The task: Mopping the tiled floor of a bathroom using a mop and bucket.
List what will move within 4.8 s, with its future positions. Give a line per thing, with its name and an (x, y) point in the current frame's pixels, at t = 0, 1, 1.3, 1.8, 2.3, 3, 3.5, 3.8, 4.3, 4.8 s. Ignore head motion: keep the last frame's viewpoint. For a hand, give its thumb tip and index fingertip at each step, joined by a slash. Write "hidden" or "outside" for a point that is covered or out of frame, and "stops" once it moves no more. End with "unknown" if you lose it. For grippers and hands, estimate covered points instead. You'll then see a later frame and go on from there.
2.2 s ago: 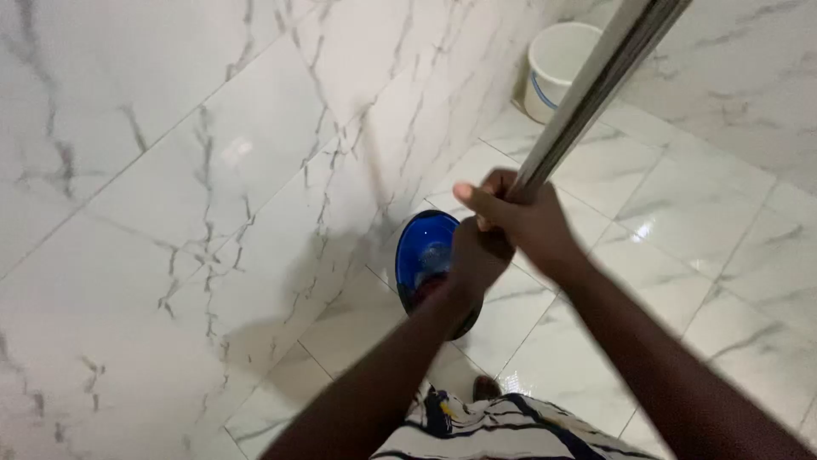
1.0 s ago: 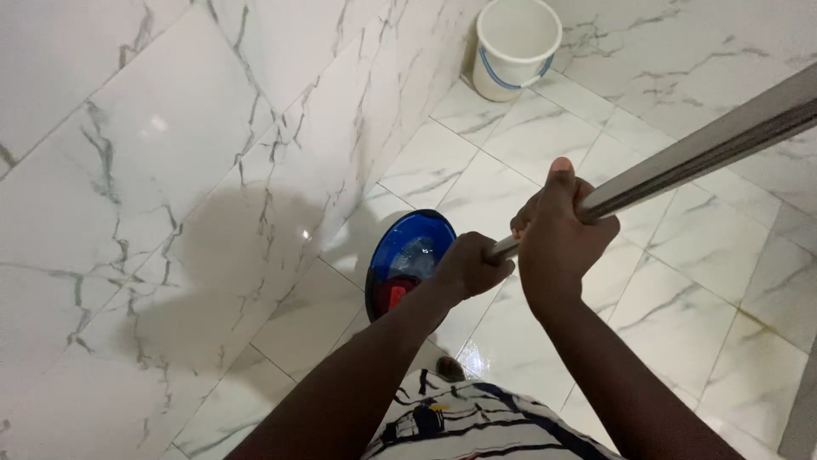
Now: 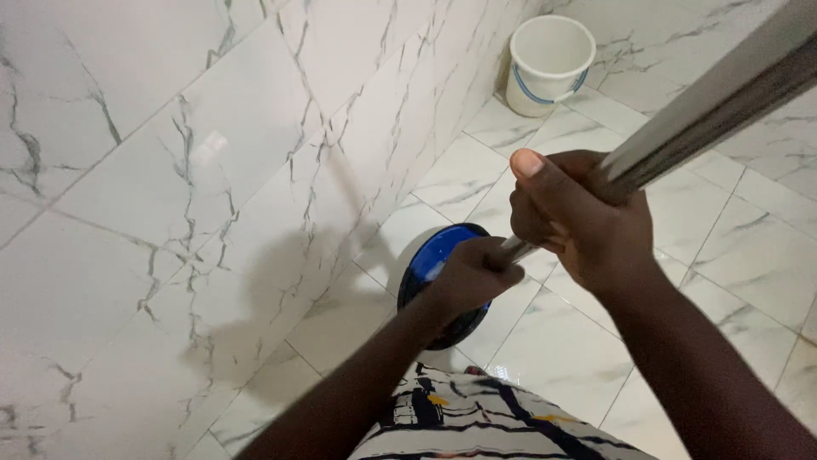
mop with metal handle and dark red head: (513, 249) (519, 268) (541, 274) (563, 296) (554, 305) (561, 330) (561, 347) (565, 368) (568, 398) (537, 412)
left hand: (521, 274)/(511, 270) (516, 286)/(504, 290) (531, 292)/(513, 295) (556, 312)/(534, 311) (539, 328)/(525, 325) (537, 348)/(523, 341) (531, 361)/(518, 353) (531, 377)/(522, 368) (541, 399)/(524, 392) (539, 401)/(516, 390)
right hand: (521, 159)/(557, 214) (564, 176)/(570, 234) (592, 194)/(603, 249) (615, 300)/(668, 304) (595, 278)/(648, 325) (621, 306)/(619, 349) (643, 329)/(642, 381) (655, 357)/(654, 411) (670, 412)/outside (576, 441)/(575, 448)

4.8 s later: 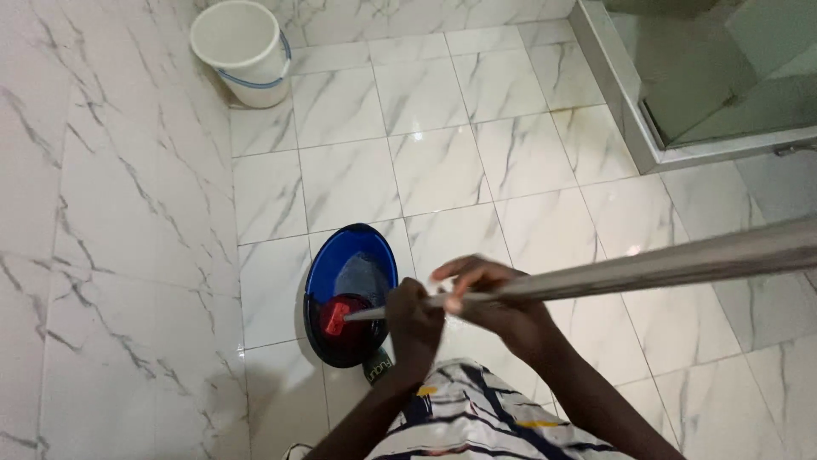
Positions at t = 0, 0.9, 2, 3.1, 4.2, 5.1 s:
mop with metal handle and dark red head: (439, 302) (497, 314) (420, 310) (369, 319) (357, 324) (385, 291)
left hand: (442, 293)/(424, 303) (465, 293)/(455, 309) (426, 312)/(406, 318) (397, 317)/(371, 309) (395, 327)/(379, 334) (404, 314)/(387, 313)
right hand: (461, 293)/(468, 298) (581, 237)/(583, 314) (443, 276)/(482, 308) (400, 207)/(418, 297) (304, 311)/(342, 349) (384, 187)/(392, 269)

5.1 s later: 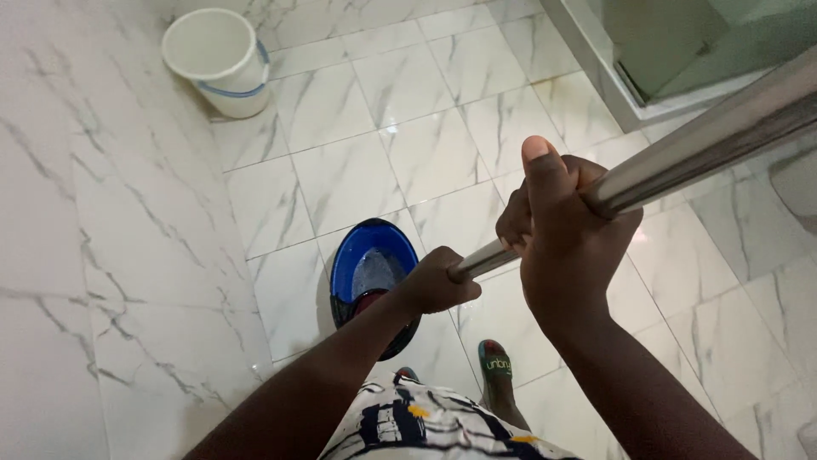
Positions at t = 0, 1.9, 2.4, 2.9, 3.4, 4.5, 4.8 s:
mop with metal handle and dark red head: (480, 262) outside outside outside outside outside outside
left hand: (473, 289)/(454, 290) outside outside outside outside outside outside

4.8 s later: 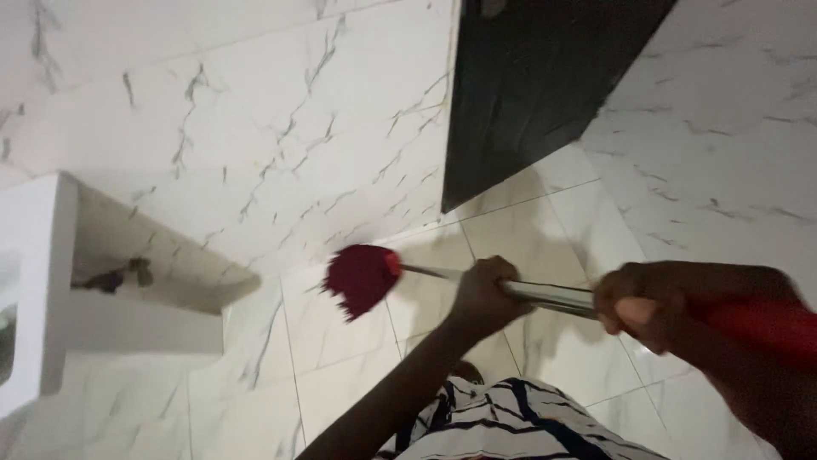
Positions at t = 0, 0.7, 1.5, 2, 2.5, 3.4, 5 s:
mop with metal handle and dark red head: (521, 291) (509, 319) (525, 276) (664, 198) (774, 241) (814, 280) hidden
black panelled door: (536, 83) (536, 83) (536, 83) (536, 83) (536, 83) (536, 83) (732, 92)
left hand: (534, 303)/(509, 287) (519, 354)/(516, 338) (487, 312)/(495, 293) (512, 300)/(512, 291) (689, 292)/(692, 238) (572, 18)/outside (769, 339)/outside
right hand: (602, 300)/(608, 307) (463, 436)/(471, 448) (472, 344)/(487, 348) (630, 233)/(641, 239) (776, 280)/(771, 294) outside unknown

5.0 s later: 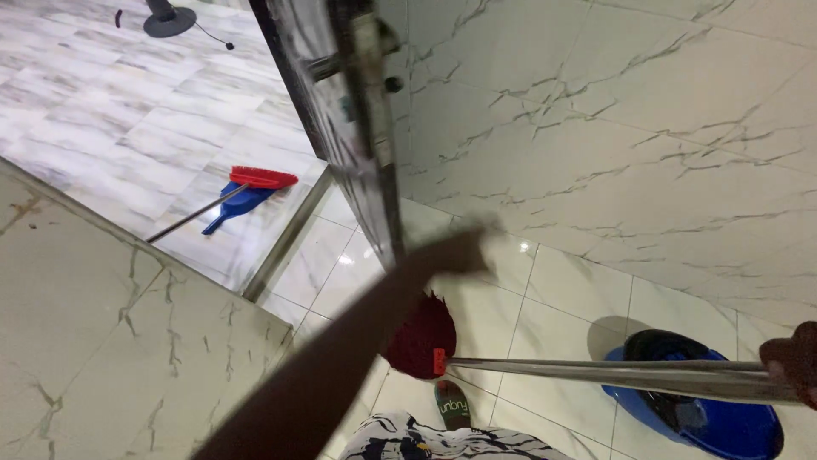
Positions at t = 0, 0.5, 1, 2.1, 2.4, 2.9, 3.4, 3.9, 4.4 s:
mop with metal handle and dark red head: hidden (578, 383) (513, 348) (353, 256) (367, 264) (339, 227) (429, 247) (429, 288) (355, 352)
black panelled door: (351, 121) (397, 110) stops
left hand: (497, 262)/(492, 207) (558, 398)/(537, 391) (482, 352)/(476, 346) (389, 292)/(378, 269) (419, 291)/(409, 290) (380, 253)/(371, 241) (439, 253)/(432, 252) (433, 292)/(424, 290) (382, 347)/(366, 346)

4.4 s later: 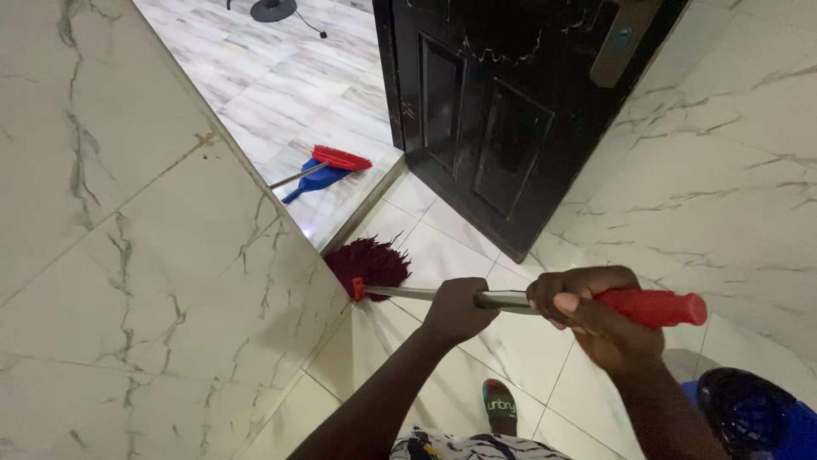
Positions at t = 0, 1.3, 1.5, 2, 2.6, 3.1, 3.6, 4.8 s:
mop with metal handle and dark red head: (492, 300) (520, 208) (556, 205) (608, 267) (614, 408) outside outside outside
left hand: (498, 309)/(481, 306) (509, 244)/(507, 214) (528, 276)/(523, 233) (591, 280)/(572, 273) (583, 401)/(558, 401) outside/(533, 459) outside/(733, 454) outside
right hand: (570, 297)/(601, 320) (547, 239)/(568, 239) (573, 268)/(589, 274) (707, 243)/(694, 255) outside outside outside outside

